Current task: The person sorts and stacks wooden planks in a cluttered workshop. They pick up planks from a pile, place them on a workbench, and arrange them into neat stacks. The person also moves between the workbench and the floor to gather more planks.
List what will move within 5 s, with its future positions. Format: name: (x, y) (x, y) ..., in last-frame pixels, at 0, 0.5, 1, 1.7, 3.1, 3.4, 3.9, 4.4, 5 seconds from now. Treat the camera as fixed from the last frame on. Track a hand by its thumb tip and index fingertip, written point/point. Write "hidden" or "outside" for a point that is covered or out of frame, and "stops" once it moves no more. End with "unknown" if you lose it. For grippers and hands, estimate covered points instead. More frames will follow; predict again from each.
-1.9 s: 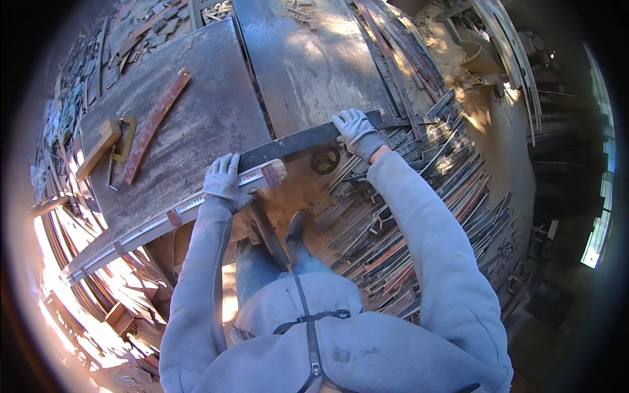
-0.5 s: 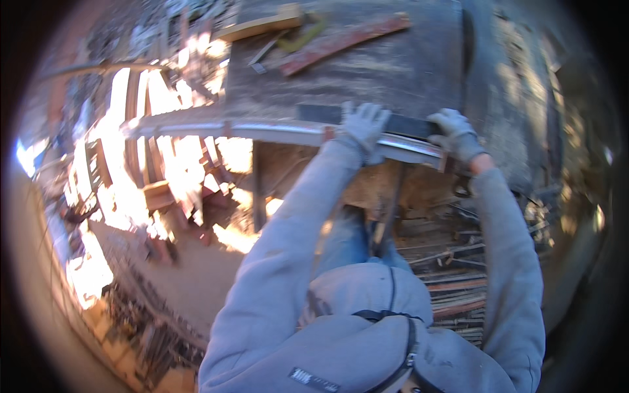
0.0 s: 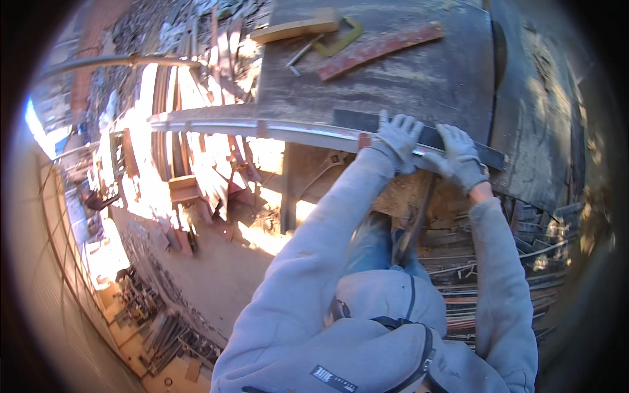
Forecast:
short black plank: (421, 136) (411, 129) (419, 125) (411, 105) (352, 196) stops
short red plank: (380, 49) (380, 49) (380, 49) (380, 49) (444, 256) (431, 264) (434, 255) (441, 234) (432, 233)
sliding saw table with ruler fence: (378, 79) (378, 79) (390, 58) (381, 44) (378, 207) (378, 207) (375, 196) (370, 178) (371, 166)
left hand: (413, 167)/(417, 123) (416, 168)/(422, 122) (407, 157)/(411, 111) (415, 138)/(414, 93) (414, 253)/(423, 234) (401, 283)/(408, 246) (401, 269)/(411, 239) (409, 259)/(421, 239) (415, 256)/(423, 235)
right hand: (429, 154)/(442, 125) (446, 131)/(445, 126) (408, 152)/(427, 123) (416, 126)/(427, 107) (470, 275)/(484, 259) (460, 271)/(468, 255) (463, 265)/(472, 249) (474, 248)/(481, 233) (491, 246)/(493, 243)

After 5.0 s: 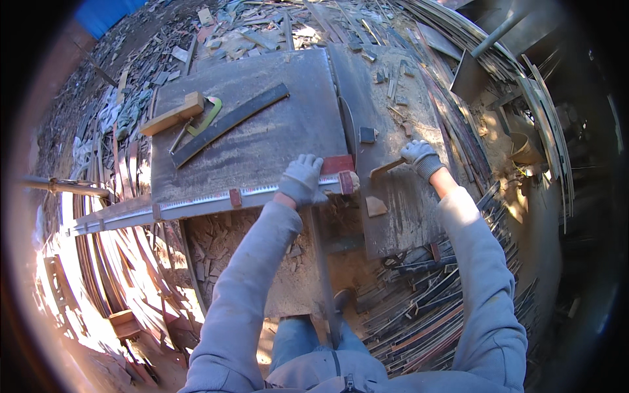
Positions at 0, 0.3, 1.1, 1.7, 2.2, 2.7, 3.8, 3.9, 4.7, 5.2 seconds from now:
short black plank: (229, 123) (229, 123) (229, 123) (229, 123) (326, 98) (311, 104) hidden hidden hidden hidden
short red plank: (332, 165) (338, 205) (409, 277) hidden hidden hidden hidden hidden hidden hidden
sliding saw table with ruler fence: (251, 133) (248, 156) (284, 135) stops
broken tan wood offcut: (389, 166) (390, 132) hidden hidden hidden hidden hidden hidden hidden hidden
left hand: (328, 195)/(320, 161) (337, 238)/(327, 197) (282, 197)/(275, 174) (283, 174)/(278, 158) (283, 138)/(290, 152) (299, 154)/(297, 139) (446, 155)/(452, 136) (471, 169)/(476, 153) (499, 155)/(497, 151) (466, 137)/(464, 140)
right hand: (403, 155)/(403, 151) (395, 140)/(407, 139) (412, 277)/(406, 286) (497, 290)/(489, 290) (360, 223)/(352, 223) (311, 245)/(325, 244) (395, 347)/(389, 353) (418, 333)/(412, 338) (502, 269)/(499, 275) (533, 208)/(531, 212)

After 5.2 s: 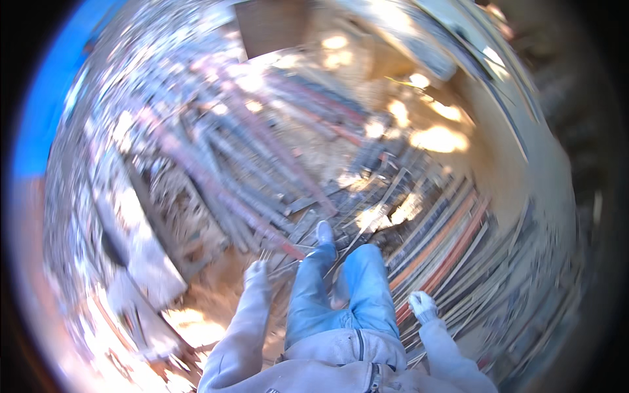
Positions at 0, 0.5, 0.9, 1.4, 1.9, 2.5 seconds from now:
long reddish plank: hidden (268, 136) (268, 136) (272, 131) (288, 127) (288, 127)
left hand: (264, 267)/(266, 265) (305, 260)/(304, 258) (320, 241)/(310, 236) (311, 241)/(302, 236) (306, 233)/(298, 230) (309, 239)/(300, 232)
right hand: (409, 298)/(410, 296) (380, 199)/(383, 197) (317, 190)/(322, 173) (302, 171)/(305, 156) (299, 160)/(304, 140) (298, 176)/(300, 158)

